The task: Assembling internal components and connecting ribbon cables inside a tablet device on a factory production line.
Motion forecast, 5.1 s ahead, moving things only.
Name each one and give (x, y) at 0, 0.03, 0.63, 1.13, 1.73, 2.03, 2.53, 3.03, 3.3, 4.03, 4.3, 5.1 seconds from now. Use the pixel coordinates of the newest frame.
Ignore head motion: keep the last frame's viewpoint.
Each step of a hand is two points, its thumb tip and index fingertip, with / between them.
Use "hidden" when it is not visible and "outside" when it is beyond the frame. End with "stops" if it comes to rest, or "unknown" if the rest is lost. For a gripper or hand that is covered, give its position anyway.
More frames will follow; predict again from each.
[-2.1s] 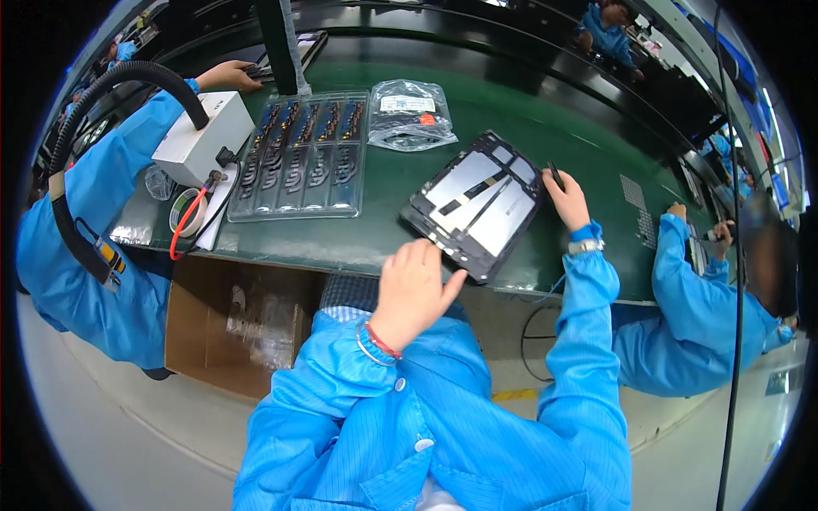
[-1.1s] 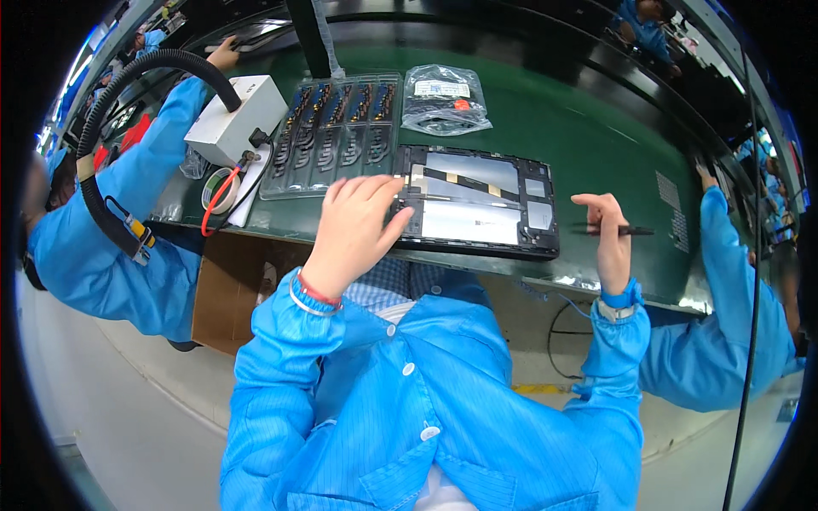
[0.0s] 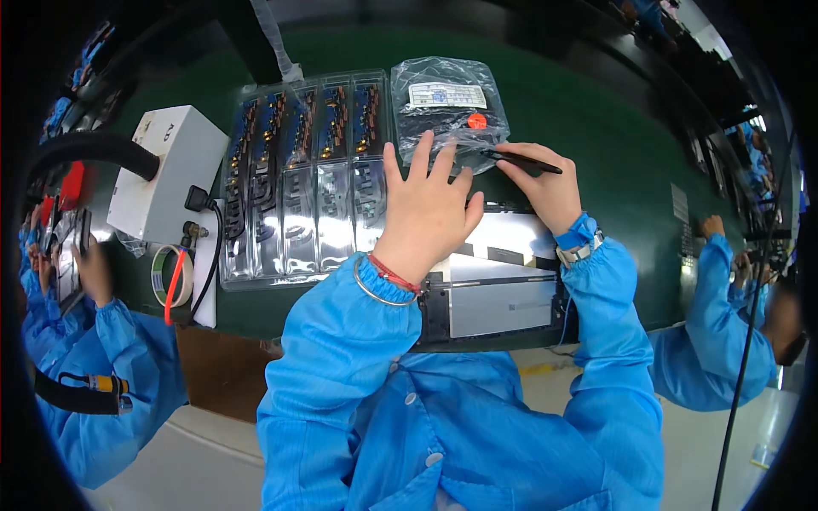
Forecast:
black tweezers: (524, 161) (522, 161) (636, 316) (216, 365) (161, 355) (166, 375) (625, 305) (562, 196) (559, 200) (558, 203) (557, 202) (568, 202)
left hand: (473, 196)/(460, 175) (474, 196)/(461, 175) (471, 202)/(464, 173) (194, 397)/(194, 374) (166, 405)/(153, 375) (173, 416)/(160, 392) (468, 294)/(476, 247) (498, 217)/(500, 192) (496, 217)/(502, 198) (494, 216)/(489, 195) stops
right hand: (500, 164)/(498, 147) (500, 164)/(499, 147) (615, 318)/(620, 299) (195, 381)/(189, 378) (145, 375)/(149, 375) (151, 383)/(153, 383) (594, 299)/(602, 281) (534, 203)/(527, 193) (529, 207)/(523, 196) (530, 207)/(525, 195) (530, 207)/(523, 194) (539, 203)/(537, 192)

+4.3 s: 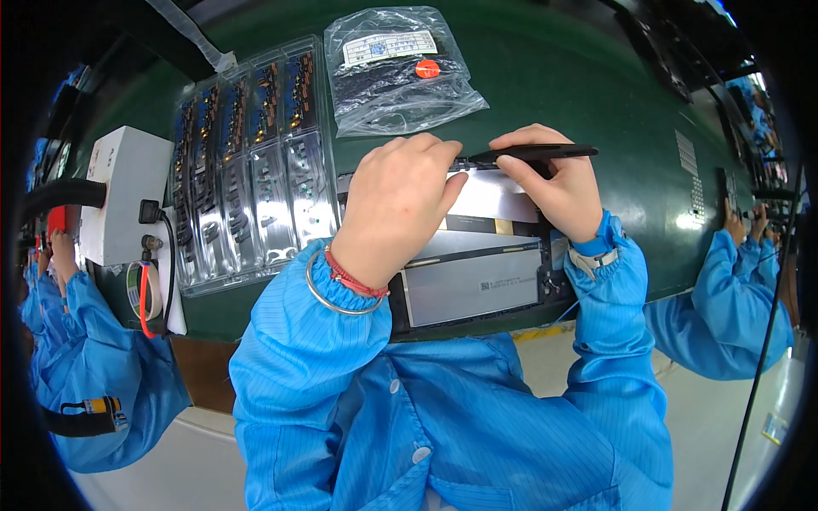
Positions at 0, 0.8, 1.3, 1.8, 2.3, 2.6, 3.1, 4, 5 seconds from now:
black tweezers: (537, 152) (551, 151) (575, 166) (575, 153) (665, 283) (624, 374) (523, 305) (380, 363) (420, 373)
thin black ribbon cable: hidden hidden hidden hidden hidden (160, 165) (435, 347) (380, 296) (341, 314)
left hand: (457, 176)/(451, 149) (455, 174)/(452, 150) (185, 140)/(184, 120) (202, 119)/(206, 109) (203, 139)/(206, 132) (152, 146)/(149, 129) (398, 390)/(413, 393) (341, 328)/(359, 324) (190, 367)/(184, 359)
right hand: (503, 160)/(494, 145) (514, 154)/(510, 141) (538, 147)/(539, 133) (538, 135)/(534, 129) (625, 237)/(623, 234) (574, 334)/(551, 336) (436, 313)/(392, 283) (382, 334)/(373, 320) (398, 348)/(382, 331)

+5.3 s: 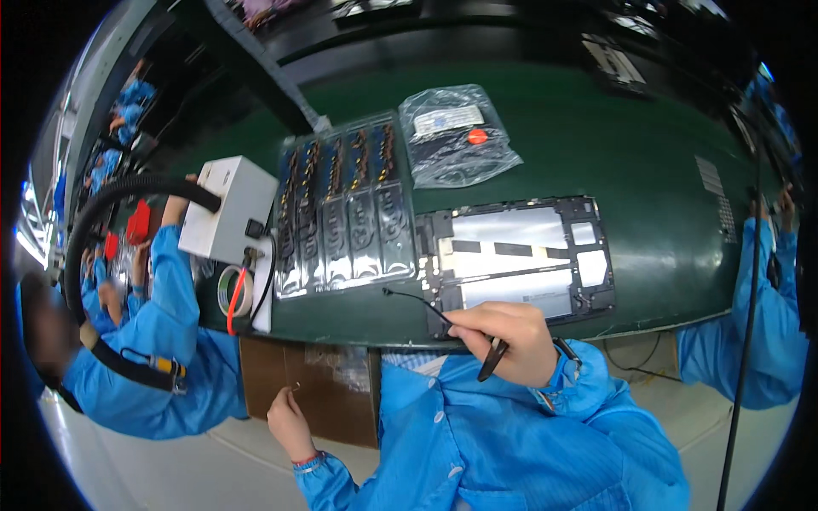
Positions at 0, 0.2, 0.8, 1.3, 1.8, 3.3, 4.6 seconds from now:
black tweezers: (492, 359) (501, 364) (531, 362) (518, 379) (558, 367) (538, 254) (601, 220)
thin black ribbon cable: (419, 301) (428, 303) (467, 313) (443, 315) (490, 310) (521, 211) (579, 208)
left hand: (289, 393)/(286, 390) (296, 384)/(294, 377) (435, 313)/(431, 297) (430, 315)/(425, 306) (363, 214)/(361, 206) (494, 203)/(519, 167) (503, 225)/(508, 225)
right hand: (459, 334)/(445, 319) (457, 342)/(447, 325) (472, 361)/(468, 316) (445, 332)/(446, 312) (491, 319)/(490, 304) (533, 227)/(525, 212) (594, 216)/(588, 198)

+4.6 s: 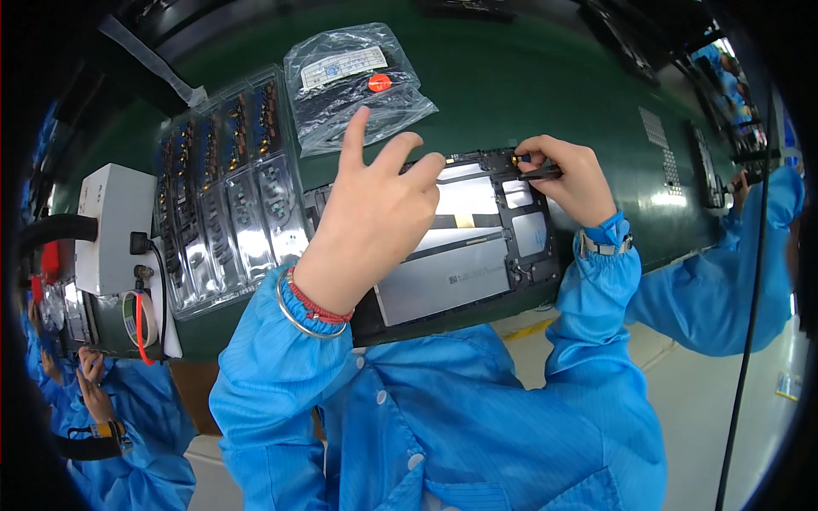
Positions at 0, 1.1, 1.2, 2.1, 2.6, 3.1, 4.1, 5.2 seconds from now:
open tablet assembly: (441, 240) (442, 248) (442, 244) (452, 302) (648, 455) (569, 371) (464, 247) outside
black tweezers: (539, 174) (442, 159) (444, 167) (500, 152) (537, 224) (627, 107) (598, 247) hidden
left hand: (418, 190)/(424, 187) (420, 350)/(432, 319) (415, 335)/(425, 300) (506, 297)/(481, 256) (537, 305)/(631, 287) (561, 299)/(561, 246) (385, 335)/(352, 300) (501, 241)/(534, 214)
right hand: (530, 169)/(523, 149) (457, 153)/(422, 143) (459, 159)/(424, 149) (498, 163)/(462, 144) (577, 91)/(540, 39) (568, 99)/(530, 46) (574, 243)/(574, 209) (525, 12)/(531, 25)

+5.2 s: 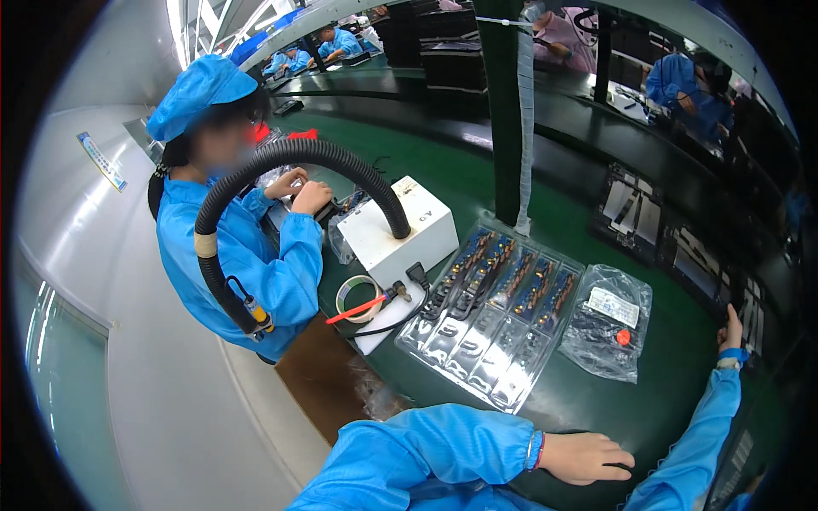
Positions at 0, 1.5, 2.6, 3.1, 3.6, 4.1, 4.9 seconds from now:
open tablet assembly: (699, 268) (648, 255) stops
left hand: (594, 475)/(623, 474) outside outside outside outside outside outside
right hand: (731, 304)/(728, 318) (591, 423)/(598, 416) stops

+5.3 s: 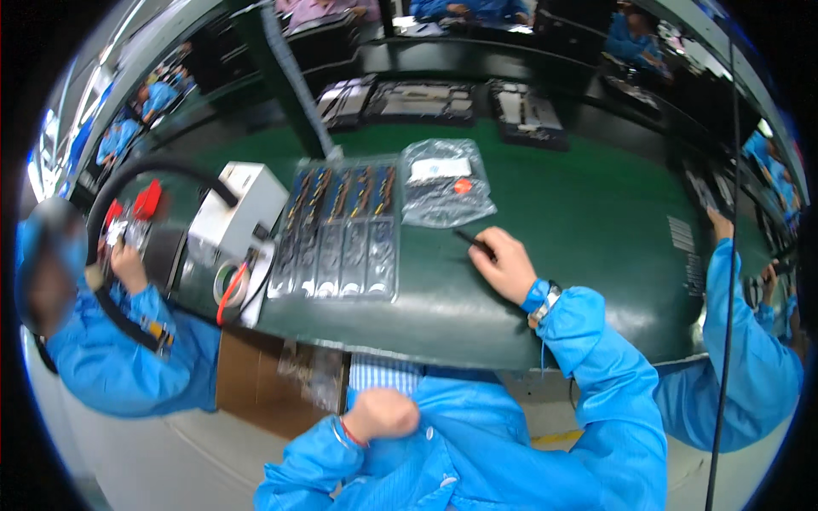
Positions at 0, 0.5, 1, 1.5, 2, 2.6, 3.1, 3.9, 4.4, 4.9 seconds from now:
black tweezers: (474, 243) (473, 240) (478, 243) (467, 246) (468, 257) (467, 232) (472, 271) (453, 275) (455, 293) (452, 294)
left hand: (411, 413)/(403, 415) (337, 350)/(342, 346) (319, 335)/(321, 320) (317, 332)/(326, 319) (328, 333)/(337, 324) (338, 309)/(350, 300) (513, 374)/(516, 368) (525, 361)/(536, 356) (519, 371)/(526, 367) (515, 371)/(525, 368)
right hand: (473, 251)/(478, 245) (473, 247)/(479, 244) (474, 249)/(481, 248) (467, 253)/(470, 251) (467, 262)/(470, 258) (466, 241)/(472, 235) (466, 274)/(468, 270) (457, 282)/(459, 274) (460, 298)/(467, 291) (459, 296)/(464, 289)

